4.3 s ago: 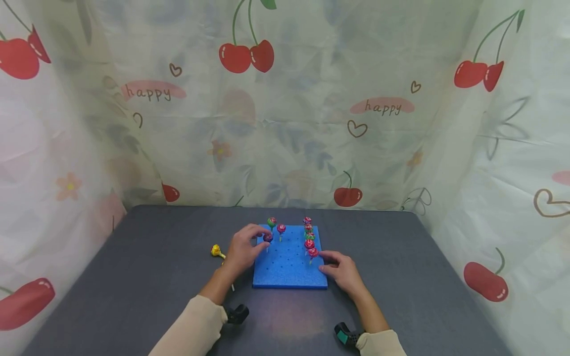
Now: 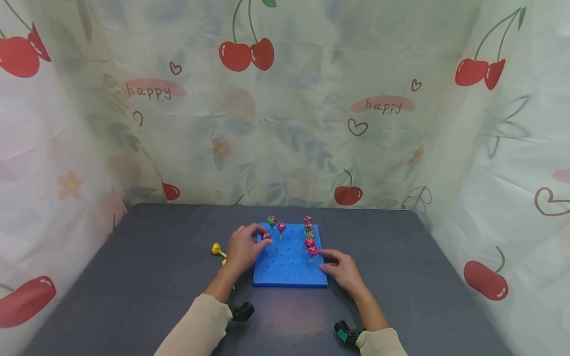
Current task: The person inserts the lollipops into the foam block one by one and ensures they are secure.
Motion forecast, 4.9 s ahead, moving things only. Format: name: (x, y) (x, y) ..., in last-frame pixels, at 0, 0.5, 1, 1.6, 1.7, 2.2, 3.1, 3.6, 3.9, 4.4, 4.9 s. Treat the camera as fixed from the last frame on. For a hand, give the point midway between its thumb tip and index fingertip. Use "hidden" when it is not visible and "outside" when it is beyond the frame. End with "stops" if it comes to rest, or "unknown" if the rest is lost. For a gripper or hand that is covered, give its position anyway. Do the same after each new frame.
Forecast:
left hand: (269, 234) (272, 235) (273, 233) (269, 232) (268, 233) (268, 235) (270, 233) (270, 232) (267, 230) (252, 231) (238, 238)

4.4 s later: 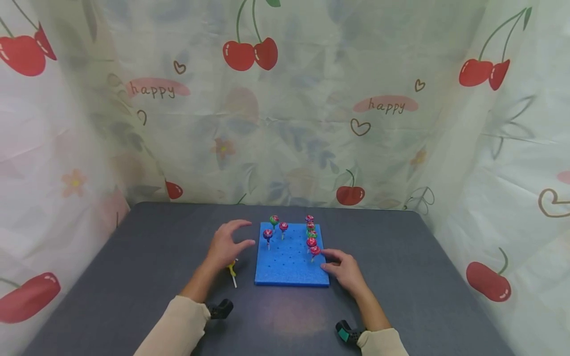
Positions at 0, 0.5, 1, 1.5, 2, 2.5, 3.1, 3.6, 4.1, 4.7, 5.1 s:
yellow lollipop: (232, 266) (232, 266) (232, 266) (229, 263) (229, 262) (231, 255) (235, 245) (244, 244) (253, 246) (264, 248) (266, 249)
left hand: (254, 230) (240, 237) (236, 251) (235, 258) (234, 258) (235, 250) (241, 242) (248, 241) (256, 242) (267, 245) (270, 246)

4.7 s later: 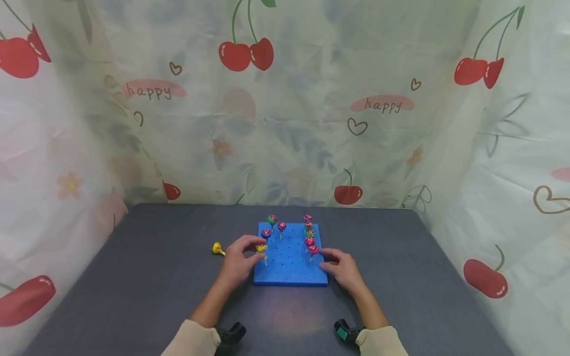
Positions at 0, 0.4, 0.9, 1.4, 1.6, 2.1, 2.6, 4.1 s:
left hand: (266, 245) (268, 246) (270, 249) (271, 250) (271, 250) (271, 249) (265, 248) (225, 240)

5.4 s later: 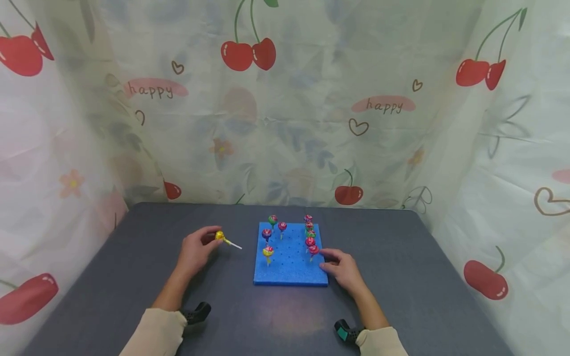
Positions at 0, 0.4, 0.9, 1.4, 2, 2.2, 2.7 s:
yellow lollipop: (220, 236) (233, 227) (260, 226) (278, 238) (281, 246) (282, 246) hidden
left hand: (224, 232) (237, 224) (262, 224) (279, 236) (284, 244) (285, 244) unknown

